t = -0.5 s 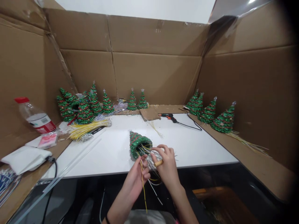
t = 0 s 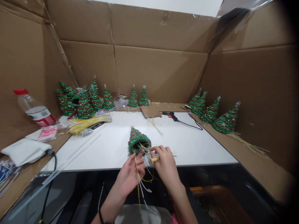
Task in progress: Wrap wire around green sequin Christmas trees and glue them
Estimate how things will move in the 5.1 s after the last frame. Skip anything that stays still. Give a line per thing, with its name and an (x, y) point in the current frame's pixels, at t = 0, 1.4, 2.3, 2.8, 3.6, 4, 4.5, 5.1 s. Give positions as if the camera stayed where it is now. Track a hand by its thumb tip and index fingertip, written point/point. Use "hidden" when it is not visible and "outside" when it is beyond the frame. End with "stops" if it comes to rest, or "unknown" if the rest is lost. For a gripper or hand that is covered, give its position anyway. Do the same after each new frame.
green sequin Christmas tree with wires: (138, 141) (138, 137) (138, 136) (143, 136) (142, 138) (142, 137) (137, 134) (136, 135)
wooden-handled awl: (155, 159) (154, 136) (152, 137) (156, 150) (157, 160) (156, 159) (160, 147) (151, 170)
left hand: (136, 153)/(143, 150) (141, 155)/(145, 152) (138, 150)/(141, 150) (139, 148)/(144, 143) (142, 146)/(143, 149) (140, 143)/(142, 143) (138, 143)/(141, 142) (133, 143)/(135, 140)
right hand: (153, 152)/(150, 151) (146, 130)/(153, 139) (144, 131)/(151, 142) (149, 150)/(148, 150) (158, 165)/(146, 163) (158, 160)/(151, 156) (159, 150)/(151, 145) (152, 171)/(146, 172)

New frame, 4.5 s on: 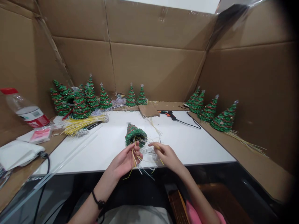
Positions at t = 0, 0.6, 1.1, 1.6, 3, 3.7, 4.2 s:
wooden-handled awl: (158, 147) (148, 172) (150, 162) (151, 161) (141, 144) (144, 144) (138, 155)
left hand: (135, 144)/(138, 143) (130, 144)/(132, 141) (129, 144)/(131, 142) (124, 154)/(127, 151) (128, 153)/(130, 149) (131, 148)/(135, 143) (136, 146)/(139, 148)
right hand: (157, 151)/(148, 146) (150, 173)/(143, 174) (147, 166)/(141, 170) (151, 165)/(150, 169) (136, 144)/(136, 148) (138, 144)/(139, 148) (139, 157)/(135, 158)

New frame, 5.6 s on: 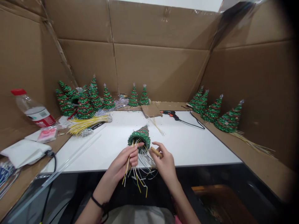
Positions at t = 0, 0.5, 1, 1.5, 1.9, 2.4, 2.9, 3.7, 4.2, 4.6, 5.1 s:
green sequin Christmas tree with wires: (140, 138) (139, 136) (135, 133) (136, 134) (138, 134) (138, 135) (135, 133) stops
wooden-handled awl: (156, 152) (151, 134) (148, 144) (144, 151) (151, 148) (138, 149) (137, 151) (132, 148) (132, 147) (137, 152) (143, 154)
left hand: (139, 146)/(143, 144) (137, 150)/(139, 150) (135, 147)/(131, 150) (139, 147)/(133, 151) (138, 145)/(132, 149) (133, 145)/(129, 147) (131, 148)/(132, 147) (129, 148)/(129, 148) (129, 147)/(129, 148) (130, 151)/(132, 149) (132, 149)/(133, 148)
right hand: (151, 148)/(151, 144) (152, 136)/(148, 131) (149, 146)/(148, 148) (147, 154)/(147, 157) (153, 149)/(153, 153) (140, 150)/(136, 140) (139, 149)/(138, 138) (136, 147)/(135, 147) (136, 147)/(135, 147) (139, 149)/(137, 142) (143, 151)/(142, 150)

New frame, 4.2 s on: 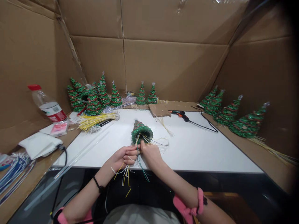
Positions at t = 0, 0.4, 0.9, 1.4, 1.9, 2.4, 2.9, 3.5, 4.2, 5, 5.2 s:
wooden-handled awl: (139, 146) (145, 152) (151, 155) (150, 155) (154, 155) (153, 156) (155, 168) (157, 161) (150, 173) (183, 174) (165, 154)
left hand: (137, 147)/(137, 147) (138, 150)/(140, 149) (140, 149)/(141, 148) (145, 149)/(142, 150) (143, 149)/(146, 148) (145, 147)/(145, 149) (146, 148)/(144, 151) (143, 151)/(145, 151) (143, 151)/(144, 150) (144, 153)/(141, 150) (144, 154)/(140, 150)
right hand: (144, 147)/(142, 146) (147, 149)/(145, 142) (152, 152)/(150, 151) (151, 152)/(149, 147) (155, 153)/(153, 148) (155, 156)/(154, 153) (156, 164)/(150, 155) (157, 162)/(150, 157) (152, 169)/(146, 166) (173, 168)/(163, 162) (162, 149)/(156, 147)

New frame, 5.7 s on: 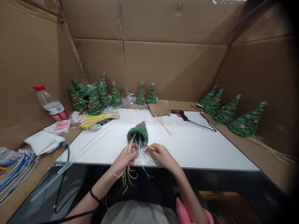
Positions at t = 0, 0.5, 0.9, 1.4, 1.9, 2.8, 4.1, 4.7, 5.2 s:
green sequin Christmas tree with wires: (138, 134) (138, 134) (138, 134) (138, 134) (139, 135) (139, 134) (139, 134) (140, 128) (140, 124)
wooden-handled awl: (151, 148) (149, 148) (150, 147) (150, 147) (154, 144) (166, 168) (207, 159) (157, 133) (157, 132)
left hand: (142, 151)/(139, 147) (140, 149)/(137, 147) (138, 148)/(137, 147) (139, 149)/(137, 147) (134, 147)/(137, 147) (136, 155)/(145, 154) (147, 162)/(145, 160) (132, 130)/(128, 134) (132, 122)/(130, 126)
right hand: (150, 150)/(149, 154) (146, 151)/(147, 154) (147, 149)/(149, 153) (144, 151)/(146, 152) (152, 146)/(157, 150) (155, 158)/(153, 151) (198, 151)/(203, 154) (156, 133)/(153, 132) (157, 131)/(153, 131)

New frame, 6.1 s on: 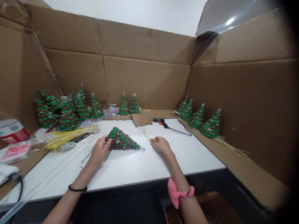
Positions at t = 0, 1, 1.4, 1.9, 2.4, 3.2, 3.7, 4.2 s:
green sequin Christmas tree with wires: (121, 140) (120, 148) stops
wooden-handled awl: (155, 141) (180, 148) (164, 223) (158, 206) (173, 200) (194, 200) (199, 201) (190, 185)
yellow and white wire pair: (147, 136) (165, 134) (126, 209) (136, 199) (144, 192) (145, 195) (147, 196) (142, 184)
left hand: (111, 140)/(112, 139) (105, 140)/(105, 135) (114, 187)/(117, 175) (139, 195)/(142, 203) (140, 198)/(143, 213) (123, 213)/outside (121, 206)/(124, 215) (126, 195)/(126, 205)
right hand: (153, 139)/(155, 143) (170, 137)/(173, 146) (145, 197)/(152, 212) (137, 193)/(132, 196) (152, 181)/(152, 170) (171, 176)/(168, 167) (174, 176)/(176, 174) (180, 174)/(180, 162)

